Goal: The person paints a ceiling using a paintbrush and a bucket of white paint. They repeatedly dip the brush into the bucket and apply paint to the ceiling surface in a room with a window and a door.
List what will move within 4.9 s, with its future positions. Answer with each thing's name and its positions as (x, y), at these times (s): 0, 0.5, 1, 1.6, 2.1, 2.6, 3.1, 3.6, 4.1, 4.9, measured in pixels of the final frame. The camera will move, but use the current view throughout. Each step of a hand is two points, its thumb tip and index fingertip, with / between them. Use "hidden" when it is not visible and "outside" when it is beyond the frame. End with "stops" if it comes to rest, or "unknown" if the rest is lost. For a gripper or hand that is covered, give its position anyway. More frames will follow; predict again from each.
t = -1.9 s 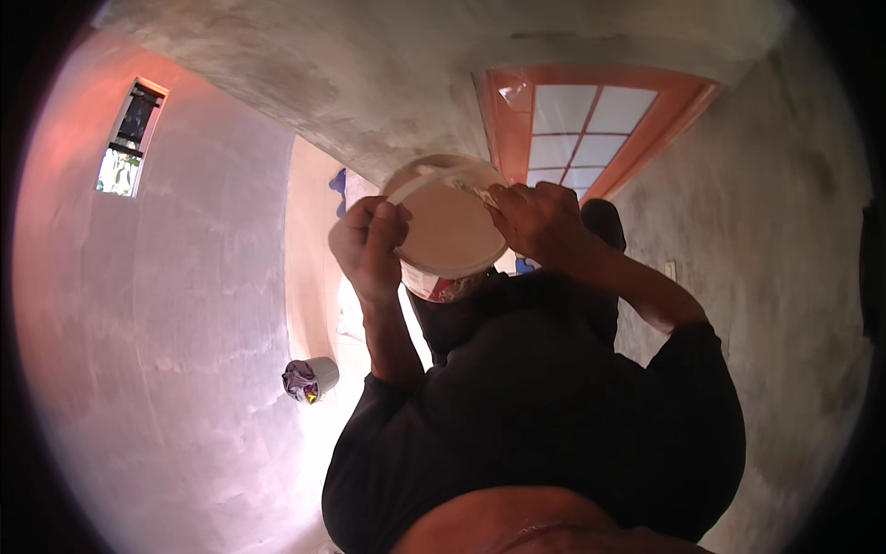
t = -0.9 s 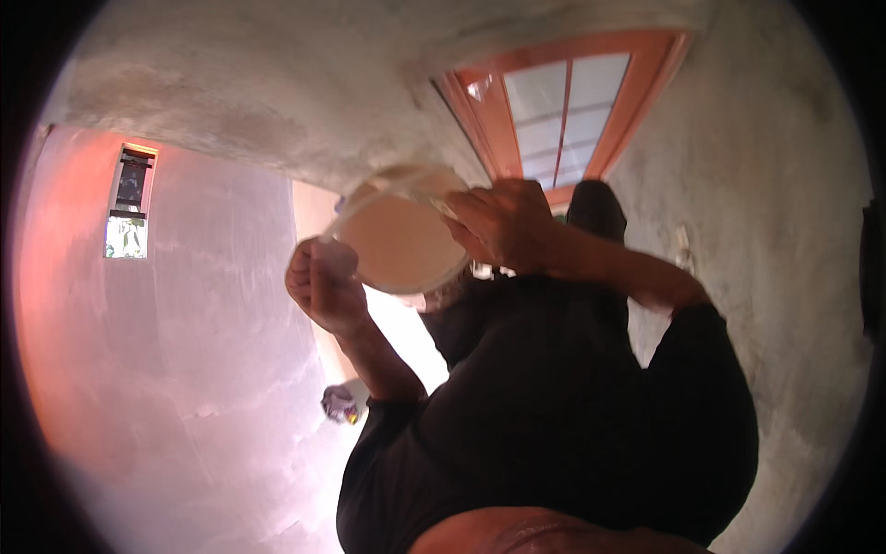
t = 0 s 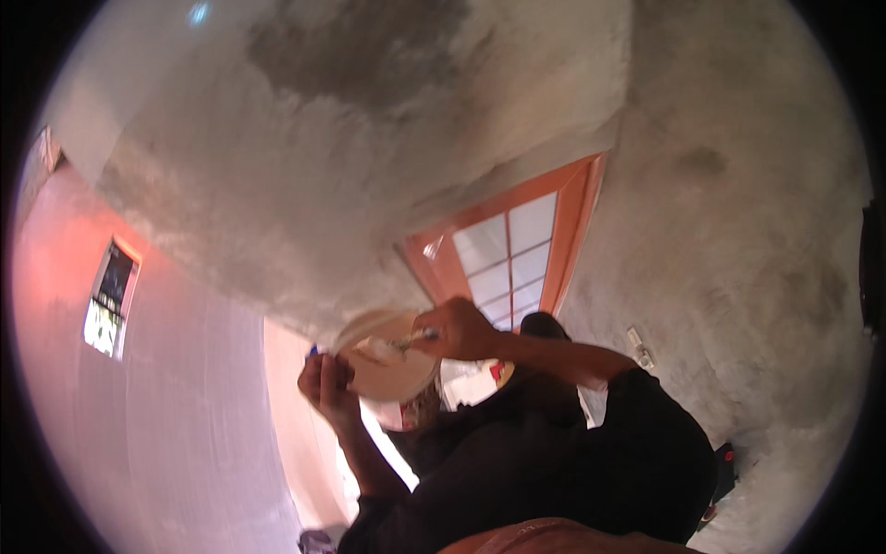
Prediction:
white paint bucket: (390, 366) (391, 370) (386, 368) (388, 369) (389, 369) (385, 364) (363, 378) (365, 384) (365, 383) (370, 379)
paintbrush: (399, 343) (411, 327) (408, 363) (408, 359) (403, 345) (544, 211) (666, 7) outside outside outside
left hand: (325, 357)/(337, 367) (334, 359)/(351, 363) (331, 356)/(347, 360) (332, 355)/(349, 358) (323, 358)/(337, 369) (308, 354)/(320, 376) (278, 373)/(287, 394) (293, 391)/(293, 408) (299, 394)/(297, 409) (292, 383)/(296, 402)
right hand: (418, 347)/(420, 333) (426, 339)/(425, 326) (424, 354)/(424, 346) (423, 349)/(424, 343) (417, 354)/(413, 338) (584, 215)/(579, 212) (674, 10)/(679, 12) outside outside outside

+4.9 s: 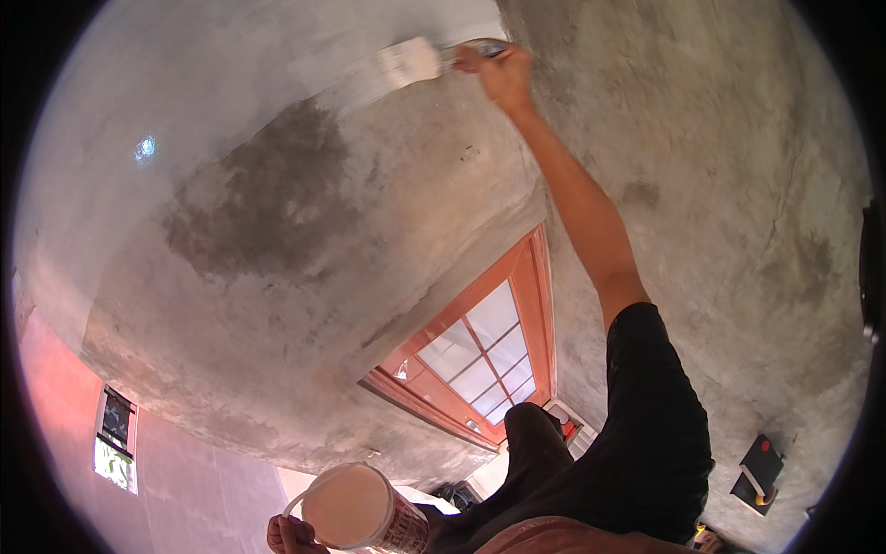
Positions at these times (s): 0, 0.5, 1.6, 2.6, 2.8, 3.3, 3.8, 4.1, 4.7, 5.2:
white paint bucket: (360, 510) (353, 510) (361, 526) (356, 540) (356, 539) (353, 541) (360, 542) (361, 535) (357, 518) (365, 535)
paintbrush: (440, 58) (524, 39) (402, 71) (166, 242) (273, 137) (278, 134) (193, 207) (477, 49) (510, 35) (279, 129)
left hand: (289, 522)/(297, 537) (306, 528)/(306, 539) (284, 528)/(299, 543) (286, 546)/(303, 552) (287, 546)/(304, 552) (290, 544)/(305, 550) (283, 547)/outside (284, 540)/(297, 553) (286, 531)/(298, 545) (305, 546)/outside
right hand: (461, 52)/(464, 54) (526, 36)/(538, 39) (420, 63)/(427, 66) (179, 248)/(185, 235) (279, 130)/(291, 130) (263, 172)/(275, 150) (196, 195)/(215, 194) (473, 46)/(479, 54) (508, 33)/(522, 37) (262, 176)/(272, 163)

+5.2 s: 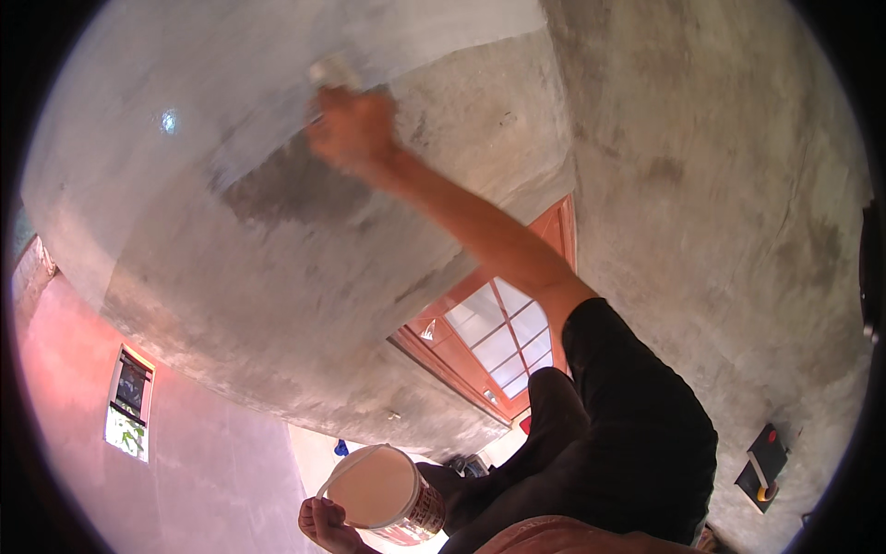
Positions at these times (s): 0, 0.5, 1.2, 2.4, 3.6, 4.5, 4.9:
white paint bucket: (385, 493) (374, 498) (361, 506) (382, 469) (366, 478) (363, 481) (371, 479)
paintbrush: (334, 80) (218, 280) (400, 474) (386, 442) (405, 441) (413, 433) (406, 444)
left hand: (322, 504)/(328, 517) (301, 507)/(311, 523) (317, 477)/(333, 483) (318, 472)/(333, 477) (319, 461)/(337, 465) stops
right hand: (314, 123)/(326, 112) (227, 281)/(237, 267) (422, 468)/(396, 461) (416, 464)/(389, 458) (422, 437)/(416, 427) (429, 439)/(418, 425) (416, 442)/(410, 432)

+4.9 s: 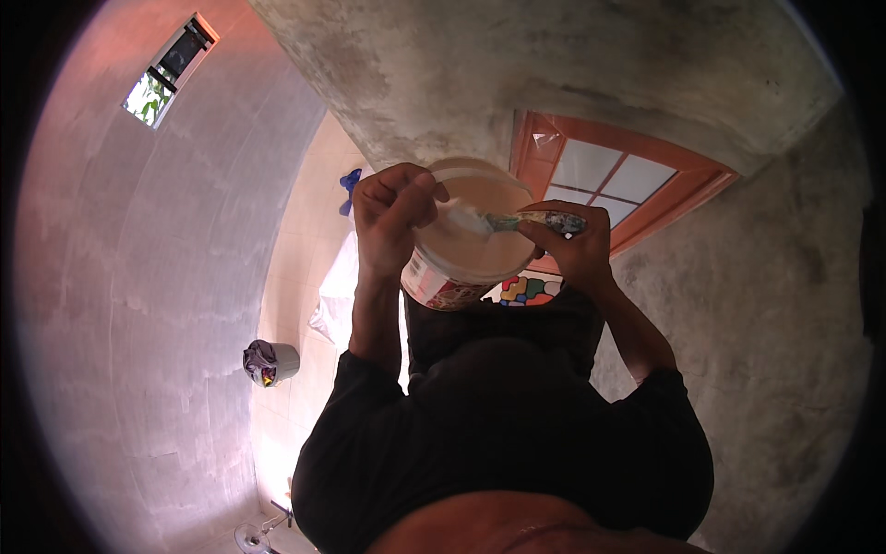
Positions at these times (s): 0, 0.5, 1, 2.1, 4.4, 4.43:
white paint bucket: (467, 233) (468, 232) (464, 234) (401, 231) (382, 260) (382, 259)
paintbrush: (509, 222) (508, 224) (500, 220) hidden outside outside
left hand: (423, 178)/(438, 194) (423, 175)/(439, 192) (404, 176)/(417, 190) (302, 177)/(304, 195) (294, 224)/(299, 252) (294, 224)/(298, 252)

